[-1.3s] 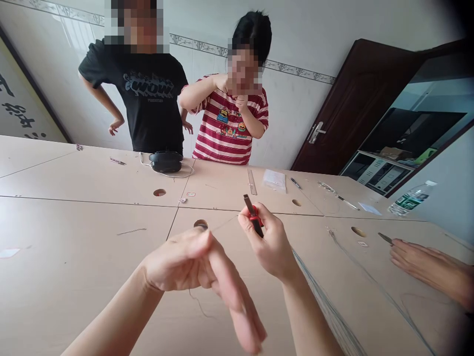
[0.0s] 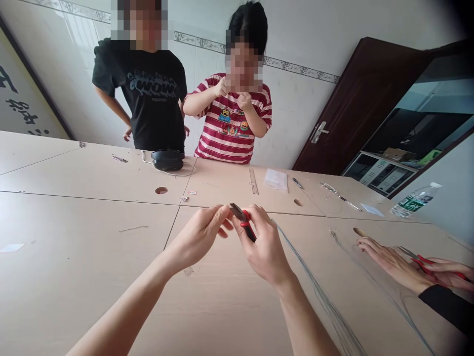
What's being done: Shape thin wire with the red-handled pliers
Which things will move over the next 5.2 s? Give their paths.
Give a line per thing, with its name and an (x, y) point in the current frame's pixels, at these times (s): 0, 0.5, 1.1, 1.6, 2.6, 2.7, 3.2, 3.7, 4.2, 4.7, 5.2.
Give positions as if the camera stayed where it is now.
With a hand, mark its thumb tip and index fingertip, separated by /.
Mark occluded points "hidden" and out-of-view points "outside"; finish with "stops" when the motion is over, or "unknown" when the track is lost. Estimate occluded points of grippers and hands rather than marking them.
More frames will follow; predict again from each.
red-handled pliers: (244, 222) (240, 221) (241, 222) (241, 223) (234, 218) (234, 218) (234, 220) (235, 219) stops
thin wire strand: (230, 216) (228, 219) (227, 217) (227, 218) (221, 210) (221, 210) (223, 211) (225, 211) stops
left hand: (232, 208)/(239, 225) (224, 223)/(226, 232) (226, 220)/(219, 226) (224, 220)/(217, 227) (223, 211)/(213, 218) (222, 212)/(213, 219) (222, 214)/(216, 221) (218, 218)/(227, 227) (218, 218)/(229, 226) (220, 218)/(220, 227) (218, 218)/(221, 227)
right hand: (239, 223)/(238, 226) (237, 224)/(234, 225) (236, 225)/(234, 227) (234, 225)/(233, 227) (239, 228)/(230, 218) (239, 228)/(230, 219) (238, 228)/(232, 228) (241, 227)/(232, 224) stops

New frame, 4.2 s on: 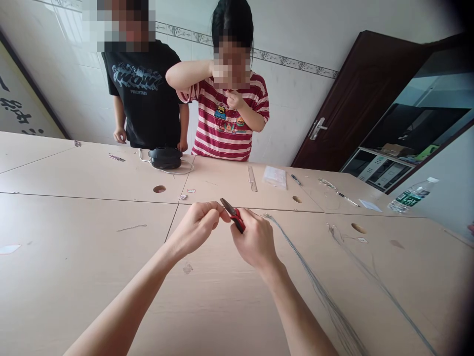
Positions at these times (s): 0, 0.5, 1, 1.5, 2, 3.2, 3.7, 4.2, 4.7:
red-handled pliers: (234, 216) (234, 215) (235, 215) (235, 214) (235, 214) (243, 210) (251, 214) stops
thin wire strand: (224, 210) (225, 209) (225, 208) (225, 208) (225, 208) (228, 207) (233, 218) stops
left hand: (216, 216)/(226, 224) (218, 216)/(218, 225) (216, 216)/(218, 225) (217, 216)/(218, 226) (217, 215)/(219, 225) (219, 206)/(220, 214) (227, 214)/(225, 225) (226, 217)/(231, 224) (233, 217)/(233, 222)
right hand: (239, 224)/(232, 222) (239, 224)/(231, 222) (239, 223)/(232, 223) (238, 224)/(231, 223) (238, 224)/(232, 223) (238, 215)/(234, 211) (238, 217)/(239, 222) (239, 218)/(243, 226) (239, 218)/(243, 226)

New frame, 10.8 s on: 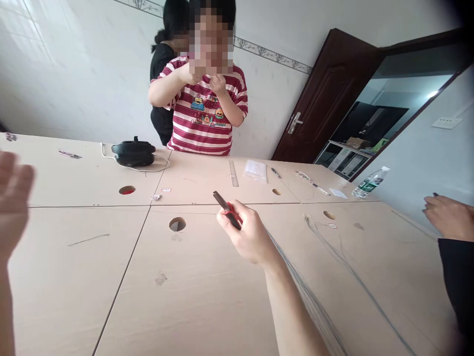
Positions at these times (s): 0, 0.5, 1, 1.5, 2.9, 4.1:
thin wire strand: (204, 213) (209, 217) (197, 220) (208, 219) (216, 218) (190, 205)
right hand: (220, 214)/(223, 221) (223, 217)/(225, 222) (211, 219)/(215, 224) (217, 209)/(222, 217) (218, 220)/(224, 228) (216, 217)/(221, 227)

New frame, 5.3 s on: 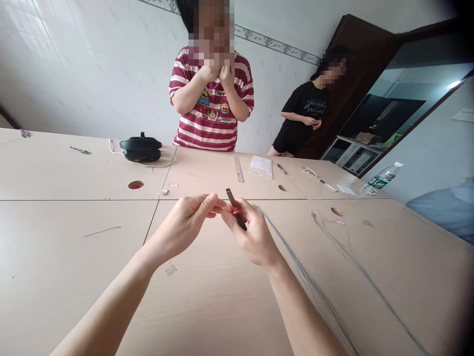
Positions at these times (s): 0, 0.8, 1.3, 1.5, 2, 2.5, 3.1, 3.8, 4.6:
left hand: (220, 197)/(231, 205) (217, 209)/(214, 224) (214, 213)/(212, 223) (213, 213)/(210, 224) (212, 211)/(210, 222) (213, 212)/(209, 222) (213, 213)/(210, 224) (214, 213)/(210, 224) (206, 206)/(206, 216)
right hand: (224, 212)/(228, 219) (222, 213)/(227, 221) (222, 214)/(226, 220) (221, 214)/(225, 221) (222, 215)/(222, 215) (223, 215)/(224, 215) (223, 216)/(223, 216) (223, 214)/(225, 219) (229, 212)/(226, 209)

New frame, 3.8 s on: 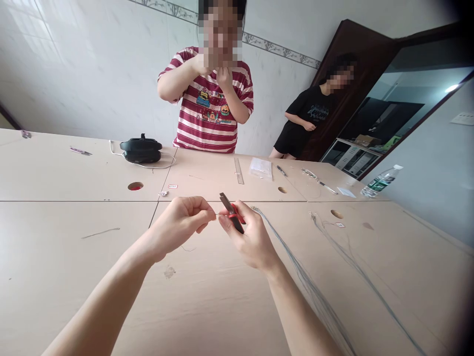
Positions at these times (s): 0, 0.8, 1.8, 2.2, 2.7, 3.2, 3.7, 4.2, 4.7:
thin wire strand: (217, 216) (214, 207) (217, 214) (217, 214) (215, 206) (211, 202) (213, 203) (215, 205) (217, 206)
left hand: (212, 215)/(208, 226) (205, 208)/(205, 218) (212, 214)/(210, 224) (211, 213)/(209, 224) (207, 209)/(207, 218) (207, 203)/(202, 212) (211, 205)/(207, 217) (215, 208)/(212, 220) (215, 209)/(213, 219)
right hand: (222, 216)/(224, 221) (227, 215)/(225, 211) (224, 214)/(227, 221) (223, 215)/(224, 218) (230, 216)/(226, 212) (235, 226)/(226, 215) (233, 227)/(224, 218) (232, 225)/(224, 219) (231, 221)/(224, 216)

